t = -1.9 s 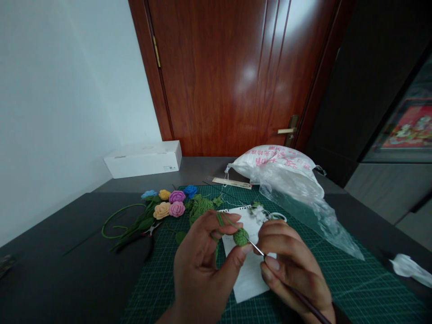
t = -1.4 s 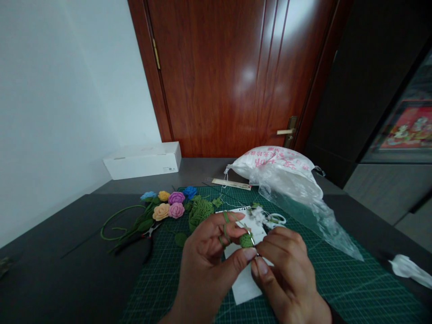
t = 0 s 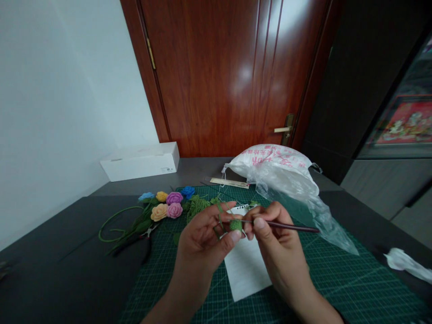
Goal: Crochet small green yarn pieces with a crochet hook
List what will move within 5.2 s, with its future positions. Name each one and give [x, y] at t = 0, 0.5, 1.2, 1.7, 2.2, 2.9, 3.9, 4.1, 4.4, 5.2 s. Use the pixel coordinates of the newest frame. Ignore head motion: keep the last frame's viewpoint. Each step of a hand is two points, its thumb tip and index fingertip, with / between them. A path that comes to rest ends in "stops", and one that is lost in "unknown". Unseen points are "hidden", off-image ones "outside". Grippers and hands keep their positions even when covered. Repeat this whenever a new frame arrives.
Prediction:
dark-handled crochet hook: [278, 225] [294, 240] [268, 219] [277, 218] [284, 213] [316, 271] [265, 271] [261, 269] [267, 275] [260, 217]
small green crocheted piece: [236, 227] [242, 237] [243, 236] [243, 232] [243, 235] [240, 233] [237, 231] [243, 235] [238, 230] [239, 228]
left hand: [243, 235]/[234, 207] [246, 241]/[244, 211] [253, 246]/[246, 218] [244, 231]/[246, 216] [250, 239]/[246, 220] [246, 240]/[239, 219] [244, 237]/[232, 214] [252, 239]/[237, 219] [244, 232]/[231, 209] [241, 229]/[241, 214]
right hand: [256, 220]/[263, 229] [269, 237]/[265, 238] [261, 219]/[257, 224] [266, 218]/[261, 220] [278, 217]/[271, 219] [269, 259]/[261, 252] [253, 256]/[243, 252] [252, 255]/[243, 251] [251, 246]/[246, 260] [256, 211]/[260, 224]

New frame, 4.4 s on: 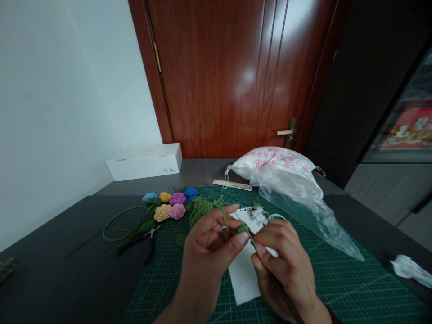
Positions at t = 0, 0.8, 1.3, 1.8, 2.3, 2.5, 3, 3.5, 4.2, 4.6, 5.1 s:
dark-handled crochet hook: [273, 277] [265, 219] [274, 280] [290, 219] [284, 221] [279, 219] [275, 215] [272, 217] [275, 218] [288, 215] [328, 269]
small green crocheted piece: [243, 231] [244, 230] [246, 233] [246, 240] [249, 235] [248, 235] [247, 237] [246, 243] stops
left hand: [250, 234]/[236, 211] [247, 231]/[246, 216] [249, 235]/[247, 212] [243, 231]/[253, 220] [255, 240]/[247, 226] [255, 240]/[245, 213] [245, 226]/[245, 199] [243, 228]/[251, 204] [252, 247]/[243, 203] [250, 246]/[242, 204] [252, 249]/[240, 204]
right hand: [256, 248]/[251, 262] [262, 213]/[264, 226] [257, 239]/[253, 245] [286, 216]/[280, 224] [271, 223]/[265, 224] [270, 217]/[264, 219] [270, 213]/[264, 220] [271, 217]/[264, 223] [276, 217]/[270, 222] [289, 217]/[280, 223] [294, 261]/[284, 251]

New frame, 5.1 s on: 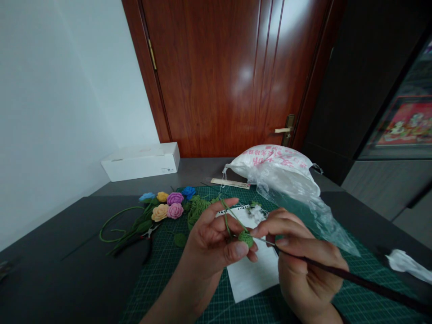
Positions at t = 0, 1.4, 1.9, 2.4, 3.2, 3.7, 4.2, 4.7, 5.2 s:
dark-handled crochet hook: [324, 267] [305, 283] [300, 282] [294, 277] [294, 266] [309, 257] [298, 269] [299, 269] [294, 270]
small green crocheted piece: [245, 240] [246, 243] [244, 243] [241, 240] [235, 231] stops
left hand: [249, 248]/[236, 203] [248, 250]/[237, 205] [243, 250]/[234, 204] [245, 251]/[228, 203] [241, 239]/[223, 203] [239, 239]/[223, 199] [238, 242]/[221, 200] stops
right hand: [291, 260]/[280, 250] [289, 287]/[274, 266] [282, 281]/[274, 265] [277, 270]/[273, 264] [269, 262]/[266, 252] [279, 248]/[270, 243] [277, 258]/[272, 257] [276, 253]/[272, 254] [272, 257]/[269, 254]

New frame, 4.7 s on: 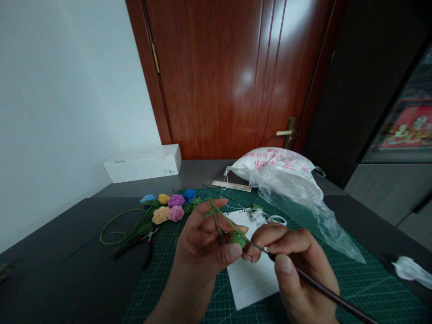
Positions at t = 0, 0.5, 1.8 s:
dark-handled crochet hook: [304, 276] [298, 277] [320, 262]
right hand: [280, 259]/[276, 260] [276, 263]/[273, 260] [285, 252]/[277, 250]

